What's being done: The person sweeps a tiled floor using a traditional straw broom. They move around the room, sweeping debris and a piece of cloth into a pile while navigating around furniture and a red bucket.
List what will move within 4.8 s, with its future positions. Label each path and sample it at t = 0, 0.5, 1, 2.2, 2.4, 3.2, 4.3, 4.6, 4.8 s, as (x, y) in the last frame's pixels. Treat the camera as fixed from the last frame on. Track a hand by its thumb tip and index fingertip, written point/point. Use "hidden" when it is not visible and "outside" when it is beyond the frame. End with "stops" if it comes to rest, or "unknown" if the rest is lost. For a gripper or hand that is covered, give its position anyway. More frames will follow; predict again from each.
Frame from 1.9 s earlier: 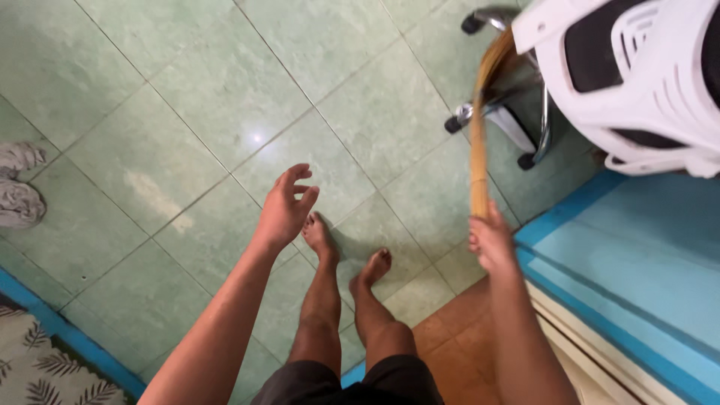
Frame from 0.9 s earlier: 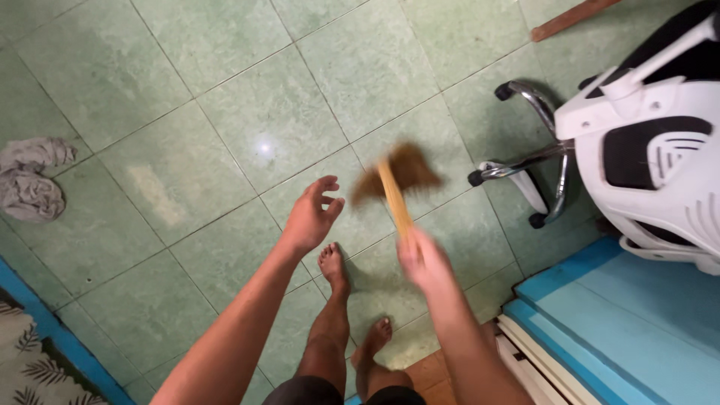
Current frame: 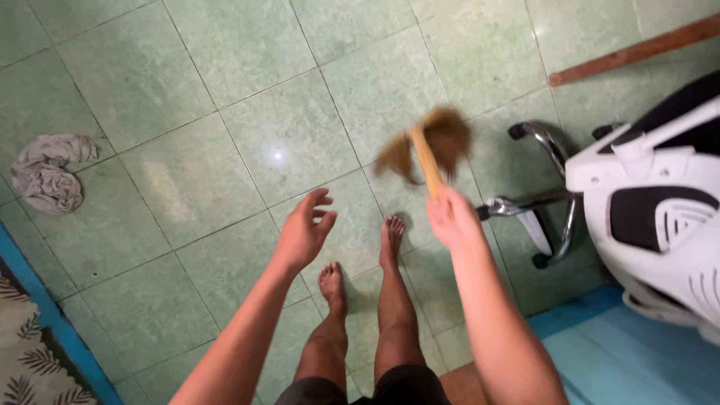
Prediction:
straw broom: (423, 150) (370, 69) (362, 140) (392, 2) outside outside outside outside outside
left hand: (333, 215)/(325, 192) (339, 161)/(325, 141) (311, 149)/(296, 130) (187, 26)/(174, 9) outside outside outside outside outside
right hand: (444, 186)/(445, 195) (453, 218)/(442, 176) (412, 198)/(402, 187) (409, 62)/(415, 58) (465, 45)/(468, 29) (531, 2)/outside outside outside outside

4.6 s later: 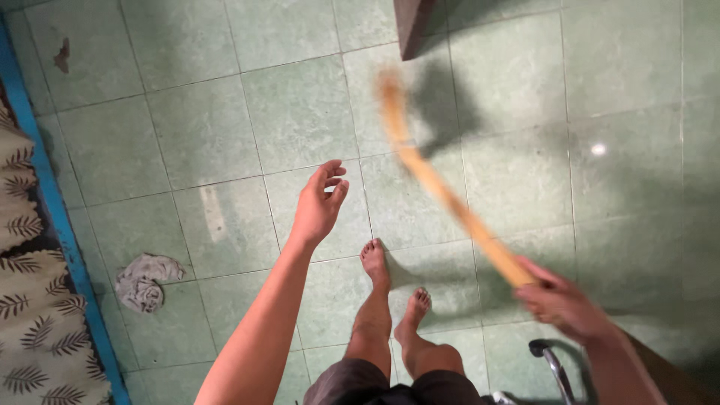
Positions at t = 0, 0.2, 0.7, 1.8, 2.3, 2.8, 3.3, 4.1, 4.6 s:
straw broom: (425, 174) (297, 135) (454, 139) (416, 27) (505, 70) outside outside outside outside
dark brown wooden door: (414, 23) (414, 23) (414, 23) outside outside outside outside outside outside
left hand: (344, 182)/(339, 162) (329, 162)/(322, 141) (378, 98)/(371, 54) outside outside outside outside outside outside
right hand: (516, 286)/(511, 257) (386, 210)/(378, 197) (462, 206)/(461, 199) (476, 150)/(468, 134) (512, 164)/(514, 150) (368, 41)/(367, 43) (448, 68)/(443, 56) outside outside

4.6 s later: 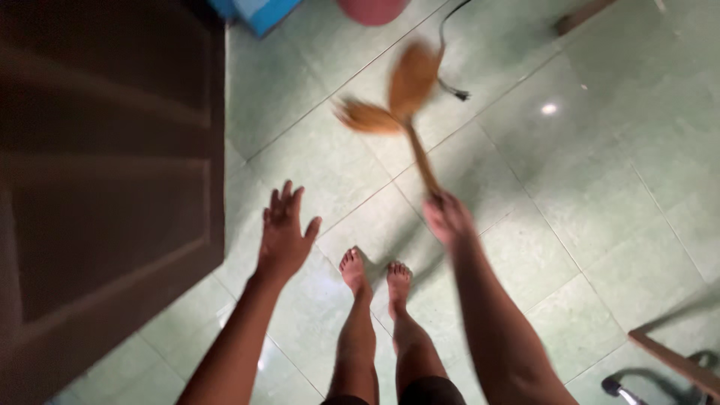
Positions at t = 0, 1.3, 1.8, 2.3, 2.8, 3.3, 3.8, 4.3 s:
straw broom: (412, 135) (510, 45) outside outside outside outside (606, 119) (613, 189)
left hand: (320, 220)/(301, 187) (519, 103)/(517, 58) outside outside outside outside (608, 47)/(610, 7) (664, 120)/(669, 79)
right hand: (438, 191)/(434, 197) (518, 131)/(508, 127) (580, 73)/(563, 55) (524, 20)/(507, 31) (528, 30)/(517, 31) (553, 78)/(536, 72) (595, 229)/(591, 221) (605, 240)/(601, 235)

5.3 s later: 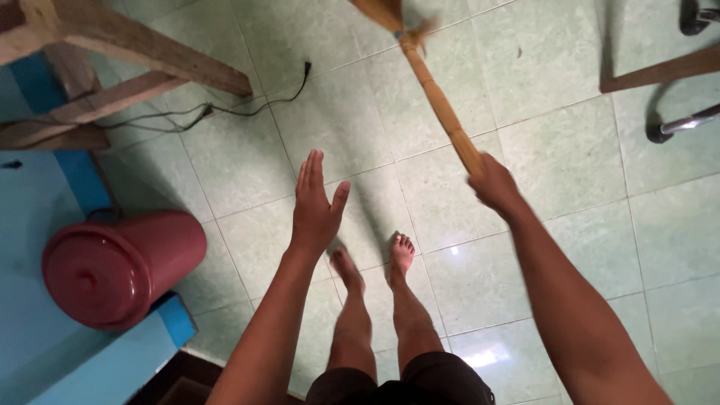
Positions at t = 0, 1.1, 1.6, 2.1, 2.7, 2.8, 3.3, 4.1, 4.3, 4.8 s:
straw broom: (416, 62) (446, 130) (591, 291) (515, 64) (482, 107) (431, 44) outside outside outside outside
left hand: (348, 185)/(319, 154) (395, 170)/(393, 126) (433, 155)/(432, 109) (472, 98)/(471, 50) (422, 25)/outside (404, 10)/outside outside outside outside outside
right hand: (470, 179)/(473, 160) (429, 225)/(434, 212) (555, 342)/(559, 335) (508, 174)/(520, 162) (466, 175)/(467, 167) (425, 112)/(425, 105) (569, 62)/(575, 48) outside (526, 29)/(523, 29) outside

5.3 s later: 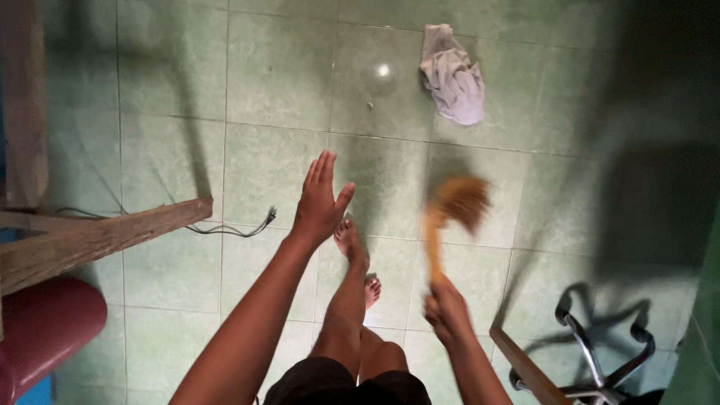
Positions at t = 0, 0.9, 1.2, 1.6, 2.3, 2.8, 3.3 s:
straw broom: (433, 231) (300, 176) (374, 37) (253, 145) outside (193, 59) (135, 107)
left hand: (352, 188)/(330, 155) (280, 113)/(245, 94) (284, 120)/(245, 113) (290, 100)/(248, 99) (237, 110)/(199, 114) (169, 126)/(129, 133) (160, 72)/(114, 76)
right hand: (434, 281)/(432, 279) (397, 209)/(387, 195) (452, 90)/(447, 72) (399, 149)/(378, 140) (399, 13)/(385, 8) (250, 48)/(251, 55) (232, 75)/(226, 81)

